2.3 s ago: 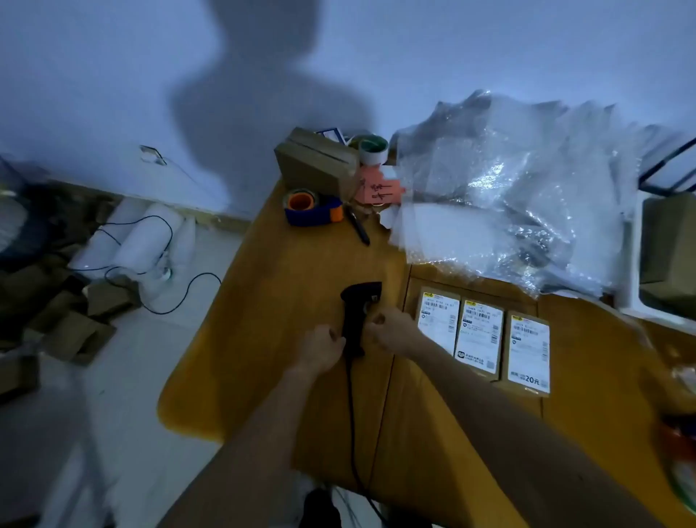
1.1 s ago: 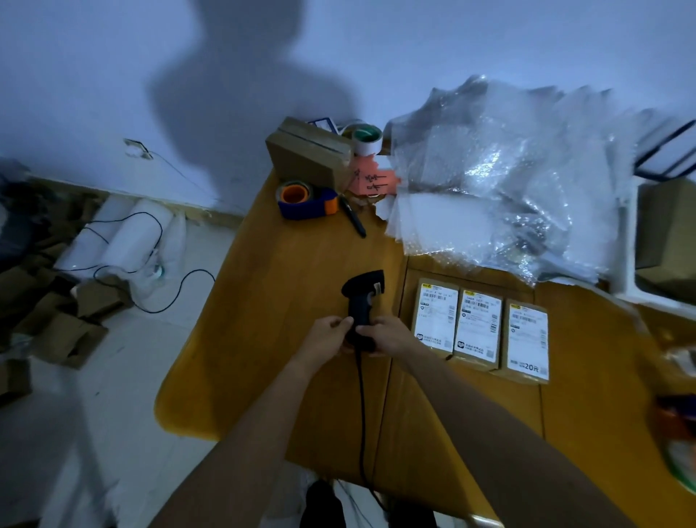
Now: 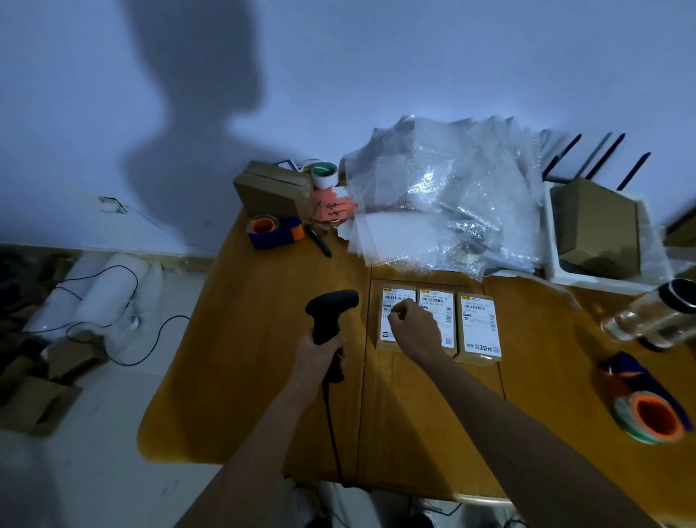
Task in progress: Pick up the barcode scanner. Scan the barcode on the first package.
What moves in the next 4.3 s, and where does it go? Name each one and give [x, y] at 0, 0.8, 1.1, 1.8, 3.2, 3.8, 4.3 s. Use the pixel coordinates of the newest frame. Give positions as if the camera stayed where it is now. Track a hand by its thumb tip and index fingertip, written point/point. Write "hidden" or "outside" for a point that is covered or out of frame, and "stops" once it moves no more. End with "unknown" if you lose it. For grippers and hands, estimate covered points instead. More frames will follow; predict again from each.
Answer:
black barcode scanner: [326, 323] [307, 359] [302, 362] [301, 349] [308, 365] [341, 386] [349, 394]
small cardboard package with white label: [396, 316] [396, 316] [396, 316] [397, 315] [372, 344] [406, 392] [413, 400]
left hand: [344, 341]/[340, 344] [326, 371]/[324, 376] [323, 374]/[322, 380] [324, 361]/[323, 364] [331, 376]/[328, 374] [364, 401]/[359, 401] [370, 410]/[365, 416]
right hand: [392, 312]/[393, 312] [389, 337]/[415, 317] [386, 334]/[417, 311] [382, 331]/[425, 305] [374, 367]/[381, 359] [409, 416]/[415, 417] [417, 422]/[422, 423]

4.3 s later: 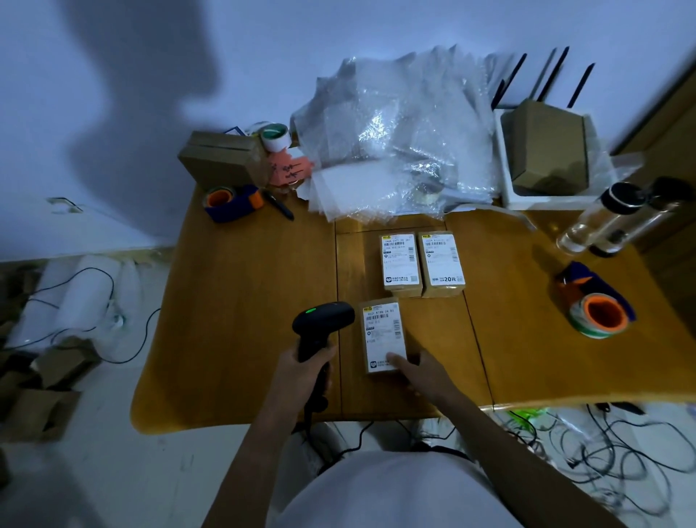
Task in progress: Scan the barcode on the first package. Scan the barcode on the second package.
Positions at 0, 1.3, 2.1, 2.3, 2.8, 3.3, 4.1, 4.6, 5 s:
black barcode scanner: [315, 337] [327, 347] [326, 341] [324, 339] [307, 329] [276, 326] [267, 316] [273, 314] [278, 314]
small cardboard package with white label: [384, 336] [388, 345] [387, 342] [387, 341] [385, 342] [361, 320] [341, 267] [350, 268] [353, 269]
left hand: [336, 348]/[334, 354] [345, 362]/[343, 369] [345, 357]/[341, 367] [344, 355]/[341, 363] [327, 340]/[325, 347] [299, 326]/[297, 333] [290, 318]/[289, 327] [294, 316]/[294, 325] [300, 317]/[299, 325]
right hand: [388, 354]/[395, 355] [391, 365]/[394, 360] [390, 362]/[399, 358] [390, 362]/[397, 359] [389, 362]/[394, 358] [370, 336]/[380, 338] [351, 287]/[351, 288] [358, 287]/[365, 291] [369, 288]/[373, 293]

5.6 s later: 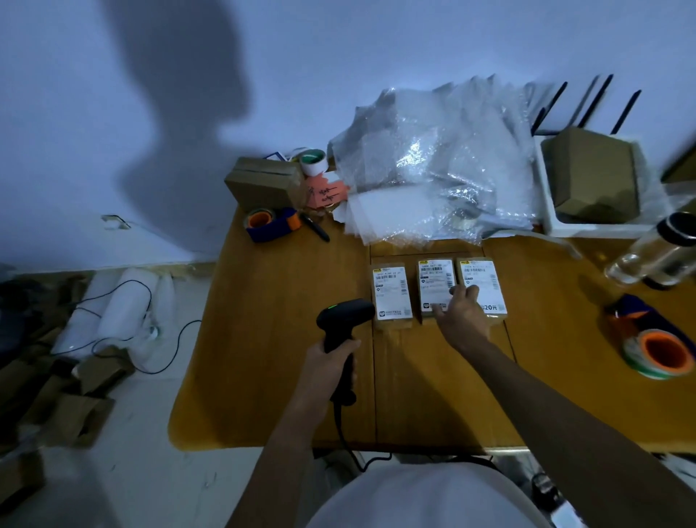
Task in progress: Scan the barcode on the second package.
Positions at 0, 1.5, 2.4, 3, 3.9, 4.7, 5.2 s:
black barcode scanner: [339, 334] [334, 335] [332, 342] [341, 353] [373, 360] [384, 365] [384, 364]
small cardboard package with white label: [436, 285] [425, 281] [424, 285] [435, 294] [433, 355] stops
left hand: [361, 341]/[358, 348] [355, 343]/[352, 350] [355, 349]/[353, 357] [364, 359]/[360, 367] [394, 369]/[392, 374] [405, 375]/[402, 381] [403, 375]/[400, 383]
right hand: [435, 307]/[456, 293] [412, 312]/[453, 285] [417, 314]/[453, 292] [434, 318]/[461, 314] [439, 377]/[447, 377] stops

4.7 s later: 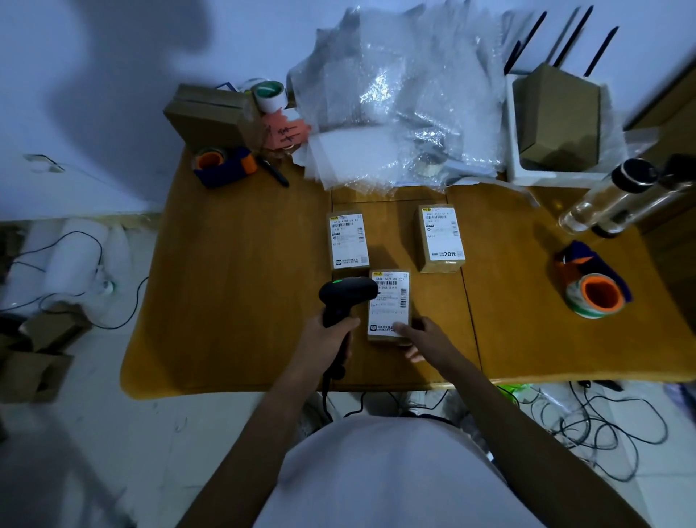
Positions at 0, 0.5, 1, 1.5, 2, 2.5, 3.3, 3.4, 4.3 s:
small cardboard package with white label: [389, 305] [389, 305] [389, 306] [389, 306] [396, 306] [407, 281] [394, 245] [393, 243] [389, 228]
right hand: [394, 323]/[403, 320] [394, 323]/[404, 320] [393, 323]/[404, 320] [393, 323]/[404, 321] [401, 327]/[406, 329] [417, 301]/[407, 304] [407, 258]/[402, 264] [405, 253]/[401, 259] [406, 237]/[402, 243]

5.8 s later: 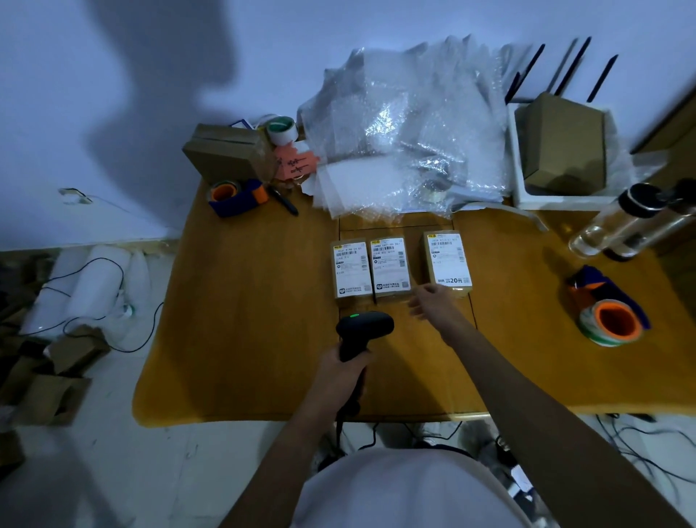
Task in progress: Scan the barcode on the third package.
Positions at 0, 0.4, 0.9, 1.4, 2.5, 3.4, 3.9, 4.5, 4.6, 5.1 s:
black barcode scanner: [355, 341] [362, 337] [360, 345] [364, 350] [341, 342] [340, 345] [341, 347] [338, 343] [338, 341] [344, 340]
small cardboard package with white label marked 20: [448, 261] [445, 260] [442, 260] [454, 266] [404, 321] [408, 327] [409, 326] [406, 323] [405, 321] [415, 310]
left hand: [372, 355]/[371, 357] [379, 353]/[375, 356] [377, 360]/[375, 360] [381, 366]/[380, 371] [361, 346]/[362, 354] [360, 356]/[356, 373] [362, 356]/[358, 372] [359, 353]/[356, 367] [358, 353]/[355, 368] [366, 350]/[363, 363]
right hand: [412, 286]/[411, 292] [443, 274]/[476, 266] [434, 284]/[467, 283] [436, 290]/[457, 294] [392, 358]/[407, 343] [392, 364]/[411, 351] [392, 361]/[412, 351] [392, 358]/[409, 345] [392, 356]/[410, 342] [401, 348]/[417, 342]

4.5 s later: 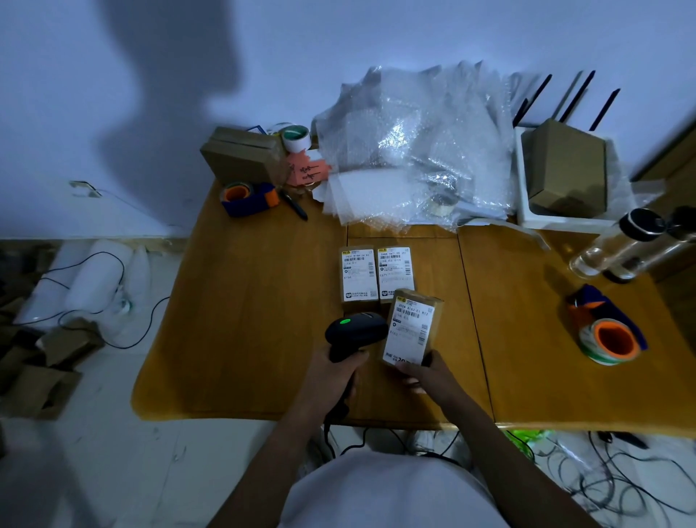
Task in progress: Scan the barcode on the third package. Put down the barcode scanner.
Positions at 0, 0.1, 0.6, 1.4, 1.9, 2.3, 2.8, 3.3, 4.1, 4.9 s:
black barcode scanner: [347, 343] [346, 341] [352, 341] [357, 342] [345, 346] [344, 347] [344, 346] [334, 336] [277, 290] [296, 272]
small cardboard package with white label marked 20: [411, 330] [410, 328] [421, 317] [453, 272] [440, 272] stops
left hand: [367, 354]/[363, 368] [366, 354]/[363, 369] [373, 351]/[369, 365] [377, 356]/[374, 362] [364, 358]/[364, 367] [364, 358]/[361, 369] [363, 357]/[362, 367] [355, 348]/[353, 347] [288, 297]/[293, 289] [294, 294]/[297, 292]
right hand: [396, 363]/[412, 352] [396, 361]/[413, 349] [406, 353]/[421, 349] [464, 294]/[459, 298] [443, 290]/[440, 294] [439, 292]/[437, 300] [445, 292]/[449, 308] [439, 290]/[453, 292] [303, 323]/[300, 328] [297, 296]/[303, 304]

